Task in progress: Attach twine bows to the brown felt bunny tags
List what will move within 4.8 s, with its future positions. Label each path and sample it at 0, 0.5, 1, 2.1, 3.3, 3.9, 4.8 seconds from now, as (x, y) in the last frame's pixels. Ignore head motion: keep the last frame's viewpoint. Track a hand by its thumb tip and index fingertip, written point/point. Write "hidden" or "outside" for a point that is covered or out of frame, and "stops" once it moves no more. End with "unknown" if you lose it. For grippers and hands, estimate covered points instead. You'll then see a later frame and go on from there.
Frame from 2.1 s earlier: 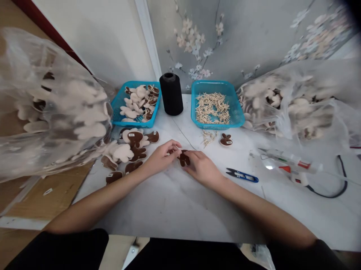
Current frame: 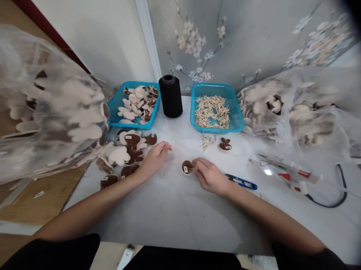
brown and cream felt bunny: (188, 167) (169, 160) (163, 173) (161, 178) (158, 171) (163, 168) (169, 169)
right hand: (196, 171)/(193, 174) (179, 162)/(175, 165) (176, 174)/(170, 178) (174, 179)/(170, 184) (170, 172)/(170, 177) (175, 171)/(172, 176) (177, 173)/(170, 174)

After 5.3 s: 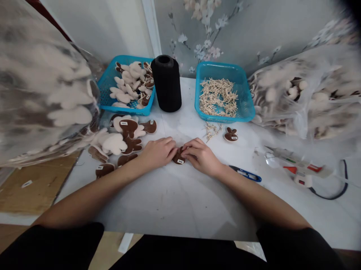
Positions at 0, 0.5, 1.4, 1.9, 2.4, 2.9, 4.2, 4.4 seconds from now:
brown and cream felt bunny: (180, 156) (179, 155) (173, 151) (174, 134) (175, 157) (176, 150) (186, 143) (197, 145)
left hand: (177, 148)/(173, 150) (174, 148)/(171, 150) (172, 146)/(168, 150) (174, 152)/(177, 144) (174, 151)/(175, 157) (176, 151)/(162, 152) (186, 149)/(184, 140) (199, 148)/(195, 148)
right hand: (184, 155)/(181, 157) (185, 151)/(182, 155) (179, 148)/(180, 154) (180, 134)/(182, 140) (184, 156)/(184, 157) (182, 146)/(178, 142) (189, 142)/(192, 148) (204, 150)/(203, 153)

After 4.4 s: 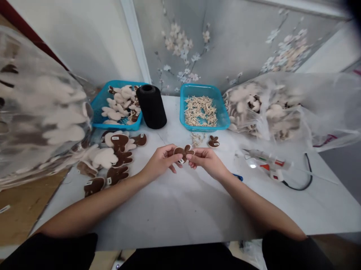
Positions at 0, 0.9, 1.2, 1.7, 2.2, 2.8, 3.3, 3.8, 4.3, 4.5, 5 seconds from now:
brown and cream felt bunny: (183, 154) (204, 168) (203, 165) (207, 175) (200, 159) (203, 167) (204, 174) (194, 172) (189, 174) (188, 173) (186, 178)
blue thread snips: (237, 177) (237, 177) (237, 177) (237, 177) (237, 177) (237, 177) (237, 177) (237, 177) (230, 172) (228, 168) (202, 177)
left hand: (184, 156)/(182, 157) (204, 170)/(204, 168) (206, 167)/(202, 166) (209, 176)/(208, 176) (201, 159)/(196, 157) (206, 170)/(205, 170) (197, 178)/(198, 181) (186, 176)/(189, 180) (187, 175)/(192, 176) (188, 173)/(189, 176) (188, 173)/(191, 172)
right hand: (188, 157)/(188, 160) (214, 158)/(211, 158) (215, 166)/(212, 168) (216, 160)/(214, 161) (211, 167)/(208, 166) (212, 166)/(210, 166) (212, 171)/(210, 173) (227, 165)/(227, 161) (227, 172)/(228, 174) (224, 168)/(223, 168) (199, 183)/(198, 179)

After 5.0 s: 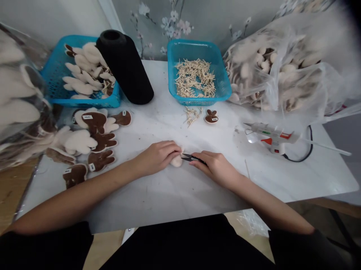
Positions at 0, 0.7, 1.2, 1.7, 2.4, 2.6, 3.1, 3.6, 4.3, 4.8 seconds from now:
brown and cream felt bunny: (177, 159) (180, 160) (181, 161) (182, 161) (183, 164) (189, 168) stops
blue thread snips: (195, 158) (198, 161) (195, 158) (194, 158) (195, 160) (194, 161) (205, 167) (199, 167) (194, 166) (220, 150)
left hand: (179, 154)/(182, 153) (183, 155)/(182, 157) (180, 154)/(182, 157) (180, 155)/(182, 158) (182, 153)/(183, 156) (182, 153)/(183, 156) (187, 168)/(192, 164) (188, 164)/(189, 164) (186, 163)/(188, 165) (172, 124)/(171, 128)
right hand: (191, 164)/(190, 159) (195, 166)/(193, 156) (194, 160)/(197, 161) (192, 161)/(198, 161) (194, 162)/(199, 164) (191, 164)/(197, 166) (204, 170)/(211, 172) (197, 171)/(206, 172) (193, 168)/(203, 170) (215, 153)/(216, 145)

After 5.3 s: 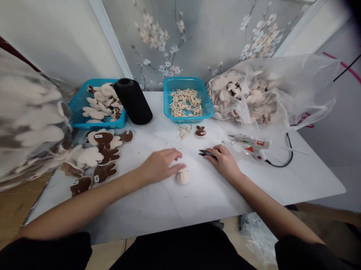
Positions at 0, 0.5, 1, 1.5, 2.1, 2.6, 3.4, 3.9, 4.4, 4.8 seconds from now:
brown and cream felt bunny: (183, 176) (181, 172) (177, 156) (179, 164) (179, 164) (180, 164) (200, 143) (203, 145) stops
brown and cream felt bunny: (126, 137) (126, 137) (126, 137) (126, 137) (126, 137) (126, 137) (122, 139) (154, 171) (158, 177) (158, 178)
brown and cream felt bunny: (116, 142) (116, 142) (116, 142) (116, 142) (116, 142) (116, 142) (116, 142) (116, 142) (161, 156) (107, 145)
left hand: (183, 164)/(180, 158) (179, 179)/(184, 176) (178, 159)/(177, 156) (180, 159)/(179, 165) (183, 166)/(180, 161) (180, 161)/(178, 159) (128, 142)/(124, 141) (157, 198)/(170, 201) (157, 186)/(162, 180) (155, 184)/(161, 176)
right hand: (207, 156)/(206, 150) (201, 164)/(197, 154) (182, 151)/(180, 153) (184, 155)/(180, 159) (181, 160)/(181, 161) (180, 162)/(181, 163) (200, 147)/(200, 135) (178, 181)/(170, 169) (168, 159)/(160, 153) (151, 152)/(147, 143)

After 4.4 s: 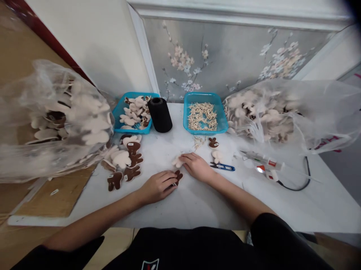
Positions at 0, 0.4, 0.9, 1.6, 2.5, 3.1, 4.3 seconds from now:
brown and cream felt bunny: (175, 178) (175, 180) (178, 178) (181, 177) (186, 178) stops
brown and cream felt bunny: (179, 161) (143, 150) stops
left hand: (175, 186)/(179, 182) (173, 184)/(178, 178) (178, 179)/(180, 175) (179, 182)/(183, 179) (180, 183)/(185, 182) (181, 184)/(185, 179) (162, 147)/(156, 139)
right hand: (184, 164)/(179, 158) (174, 158)/(171, 150) (185, 180)/(180, 177) (185, 184)/(184, 181) (192, 187)/(188, 179) (190, 183)/(187, 182) (191, 180)/(190, 184)

